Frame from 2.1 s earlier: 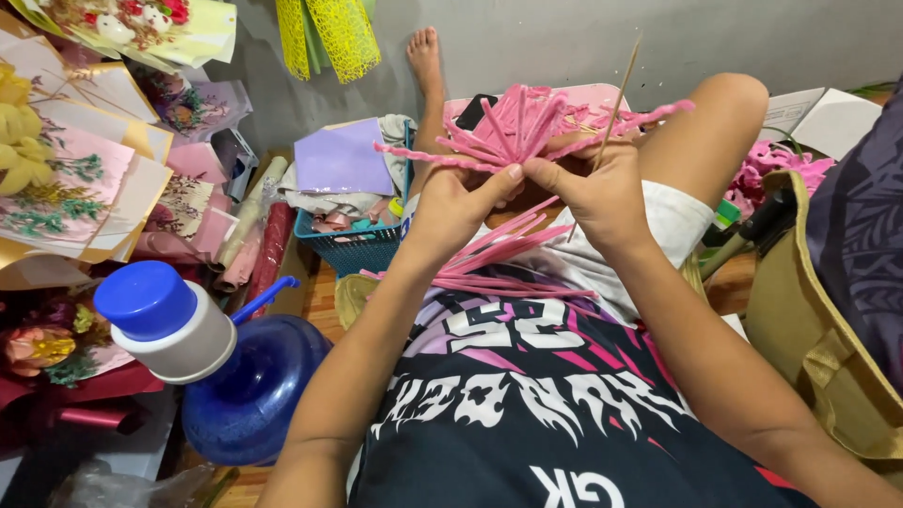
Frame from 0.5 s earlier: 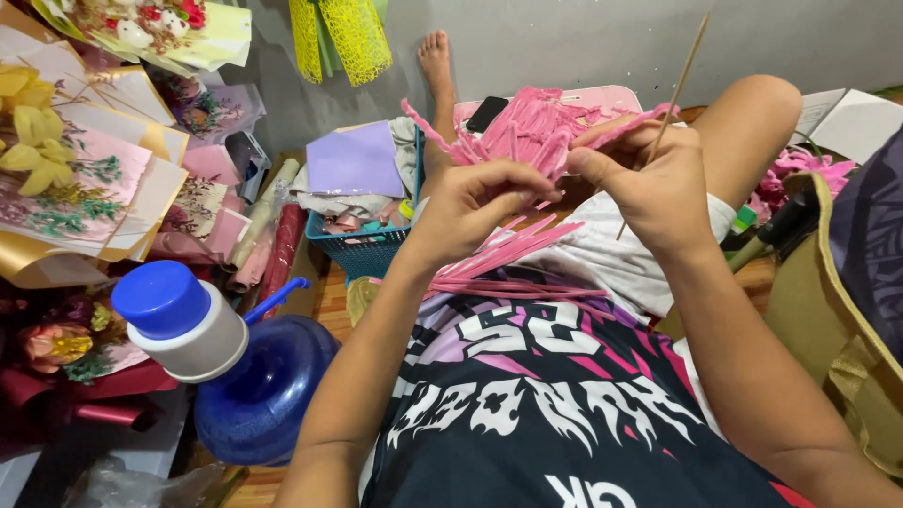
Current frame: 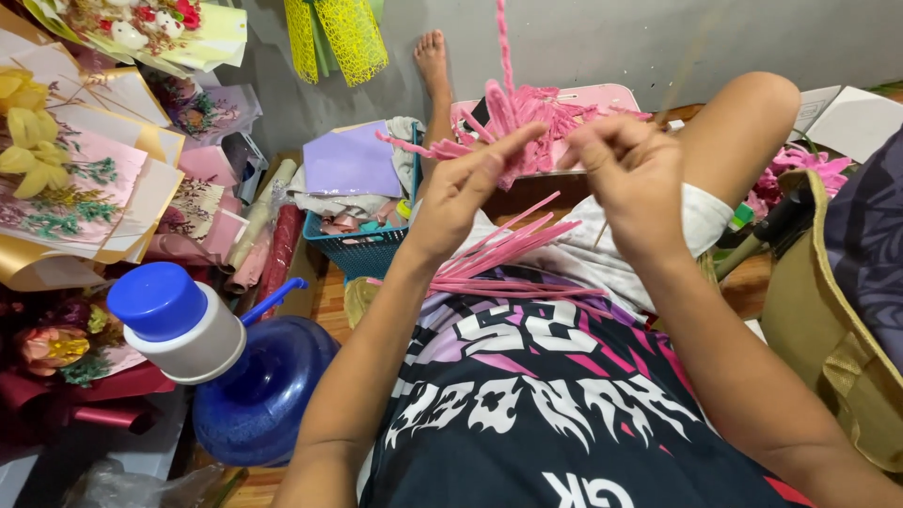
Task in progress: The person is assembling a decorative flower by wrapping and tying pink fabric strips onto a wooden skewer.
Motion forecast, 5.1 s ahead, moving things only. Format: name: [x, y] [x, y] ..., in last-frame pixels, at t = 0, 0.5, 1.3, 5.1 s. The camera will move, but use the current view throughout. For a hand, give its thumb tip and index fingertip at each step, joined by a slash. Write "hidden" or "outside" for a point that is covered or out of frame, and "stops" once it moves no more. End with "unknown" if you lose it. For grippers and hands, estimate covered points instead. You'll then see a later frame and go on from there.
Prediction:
wooden skewer: [655, 127] [576, 177] [618, 141] hidden
pink pipe-cleaner petal: [501, 138] [523, 141] [521, 191] [406, 135]
left hand: [508, 159]/[542, 128] [522, 157]/[548, 127] [546, 260]/[572, 241] [445, 130]/[458, 122]
right hand: [576, 132]/[569, 130] [530, 184]/[532, 200] [529, 185]/[540, 181] [650, 76]/[663, 52]

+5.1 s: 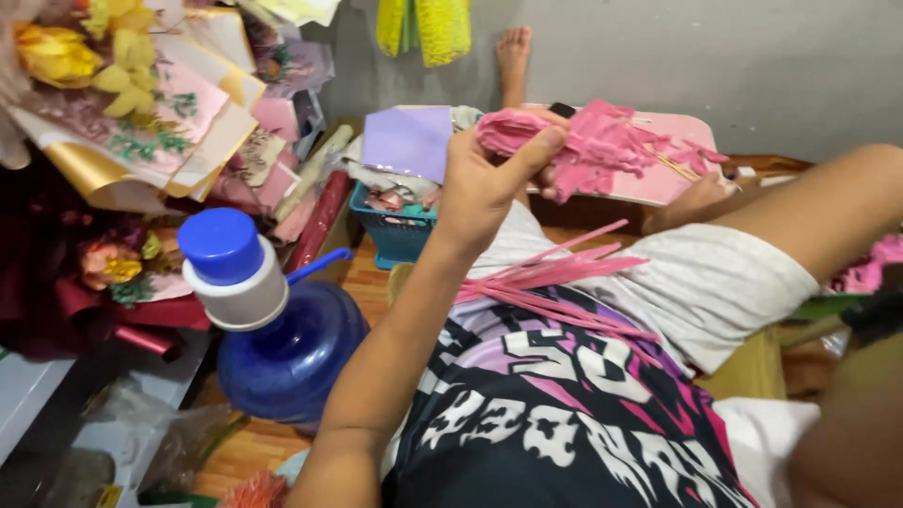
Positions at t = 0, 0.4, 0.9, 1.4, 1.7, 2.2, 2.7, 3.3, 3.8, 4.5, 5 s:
wooden skewer: hidden [694, 150] [704, 147] [653, 185] [730, 146] [681, 161] hidden hidden hidden [694, 197] [695, 203]
pink pipe-cleaner petal: [515, 133] [544, 146] [543, 142] [533, 139] [551, 141] [538, 138] [562, 151] [569, 159] [594, 187] [593, 187] [610, 195]
left hand: [559, 136]/[570, 130] [571, 143]/[575, 141] [571, 139]/[574, 139] [549, 142]/[554, 130] [564, 149]/[570, 145] [555, 131]/[559, 120] [594, 147]/[596, 145] [602, 152]/[600, 157] [627, 199]/[625, 192] [630, 208]/[619, 208] [645, 205]/[636, 204]
right hand: [799, 126]/[825, 104] [649, 167]/[660, 166] [669, 162]/[677, 174] [641, 180]/[647, 199] [682, 151]/[686, 177] [646, 179]/[645, 189] [613, 191]/[607, 196] [593, 204]/[593, 212] [625, 197]/[621, 204] [601, 225]/[604, 218] [662, 197]/[618, 232]

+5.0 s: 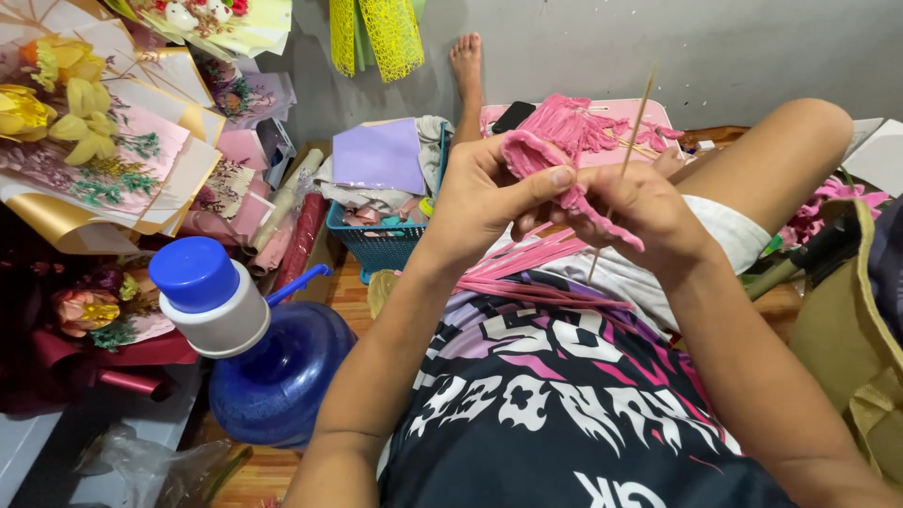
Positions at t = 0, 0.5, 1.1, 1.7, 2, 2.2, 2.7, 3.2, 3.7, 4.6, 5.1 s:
wooden skewer: [625, 167] [609, 167] [563, 142] [536, 145] [569, 131] [578, 173] [614, 171] [614, 162] [638, 162] [596, 169] [595, 170]
pink pipe-cleaner petal: [547, 169] [545, 162] [514, 143] [503, 134] [517, 142] [529, 152] [569, 163] [551, 135] [556, 133] [543, 163] [550, 159]
left hand: [575, 173]/[568, 173] [573, 161]/[554, 184] [522, 122]/[503, 161] [499, 112]/[493, 136] [521, 124]/[527, 144] [529, 135]/[523, 160] [552, 143]/[530, 160] [512, 106]/[519, 148] [539, 109]/[554, 135] [537, 128]/[523, 147] [559, 149]/[552, 168]
right hand: [595, 165]/[564, 204] [567, 176]/[565, 202] [534, 157]/[534, 191] [526, 144]/[511, 170] [533, 148]/[532, 177] [549, 170]/[547, 199] [580, 148]/[572, 185] [567, 144]/[565, 168] [565, 175]/[579, 167] [544, 200]/[538, 196] [551, 199]/[578, 210]

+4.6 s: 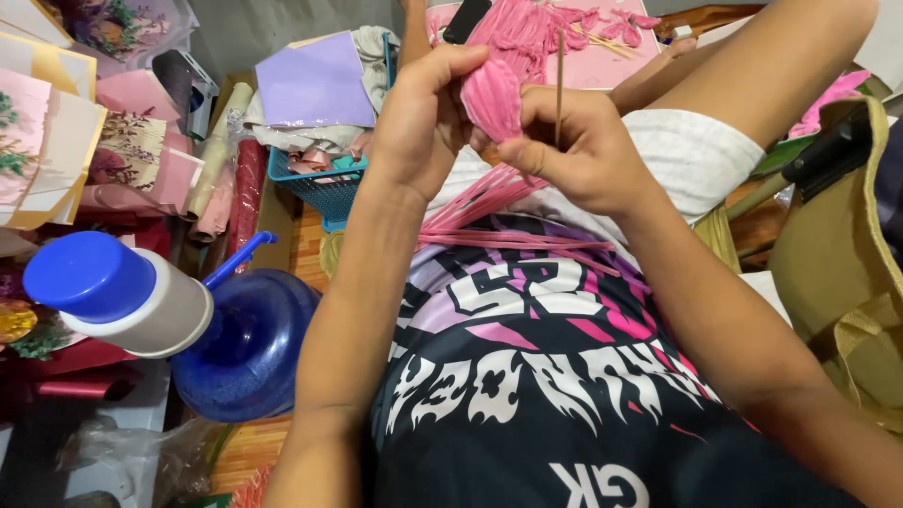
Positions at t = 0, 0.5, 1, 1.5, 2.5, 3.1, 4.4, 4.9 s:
wooden skewer: [559, 102] [558, 101] [834, 171] [511, 107] hidden [471, 187] [731, 124] [721, 135]
pink pipe-cleaner petal: [494, 99] [501, 92] [820, 45] hidden hidden hidden hidden hidden
small bunch of pink pipe cleaners: hidden hidden hidden hidden hidden [385, 134] [567, 93] [568, 115]
left hand: [481, 51]/[467, 77] [511, 80]/[504, 105] [472, 68]/[480, 106] [491, 173]/[497, 168] [509, 83]/[530, 53] [240, 7]/[296, 10] [554, 86]/[566, 148] [579, 90]/[574, 150]
right hand: [499, 148]/[492, 141] [508, 142]/[541, 152] [739, 82]/[737, 60] [519, 125]/[518, 122] [625, 52]/[648, 10] [481, 200]/[472, 200] [575, 89]/[585, 68] [580, 102]/[588, 91]

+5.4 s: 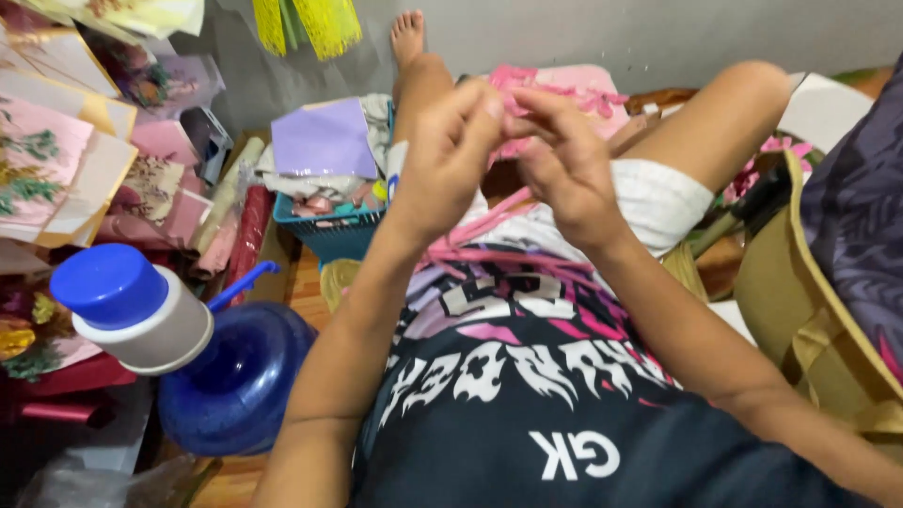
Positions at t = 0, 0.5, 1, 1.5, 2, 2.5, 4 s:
wooden skewer: [628, 144] [597, 133] [571, 124] [616, 176] [654, 160] [684, 146] hidden
small bunch of pink pipe cleaners: [508, 120] [379, 164] [365, 147] [514, 166] [552, 133] [555, 152] [492, 141]
left hand: [498, 103]/[509, 134] [196, 47]/[228, 67] [122, 66]/[156, 65] [484, 92]/[516, 116] [544, 133]/[562, 147] [542, 142]/[558, 180] [495, 97]/[516, 98]
right hand: [524, 147]/[516, 95] [462, 204]/[448, 201] [500, 158]/[513, 158] [536, 148]/[539, 151] [558, 125]/[562, 126] [560, 149]/[559, 130] [567, 150]/[547, 135]

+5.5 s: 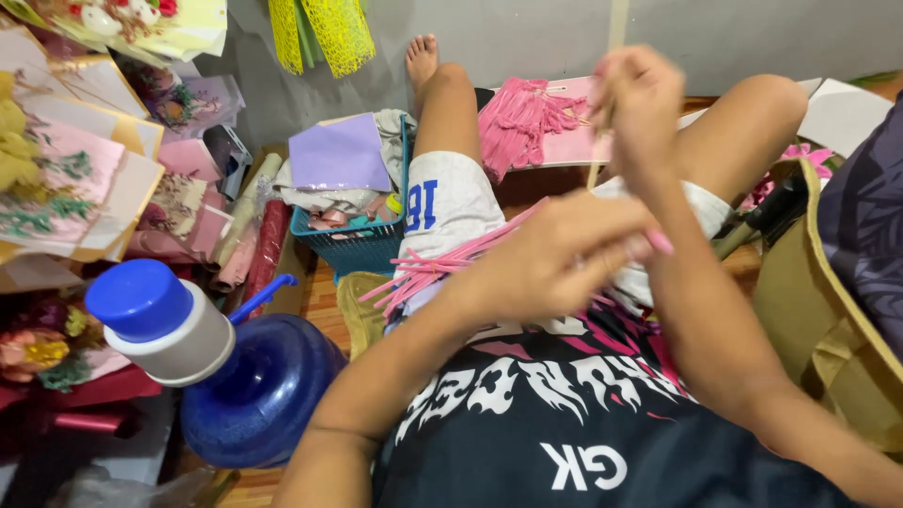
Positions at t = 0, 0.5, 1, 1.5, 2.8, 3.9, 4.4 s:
wooden skewer: [604, 120] [601, 131] [597, 148] [619, 142] [623, 150] [592, 146] [542, 192]
small bunch of pink pipe cleaners: [635, 198] [458, 127] [516, 148] [558, 145] [546, 169] [534, 175] [517, 200]
left hand: [644, 247]/[664, 250] [347, 72]/[372, 83] [487, 102]/[506, 96] [553, 145]/[571, 139] [544, 159]/[567, 163] [527, 165]/[549, 188] [525, 185]/[521, 220]
right hand: [607, 62]/[599, 73] [552, 137]/[543, 119] [560, 143]/[571, 164] [570, 131]/[574, 143] [550, 155]/[555, 153] [537, 157]/[544, 152] [531, 185]/[530, 192]

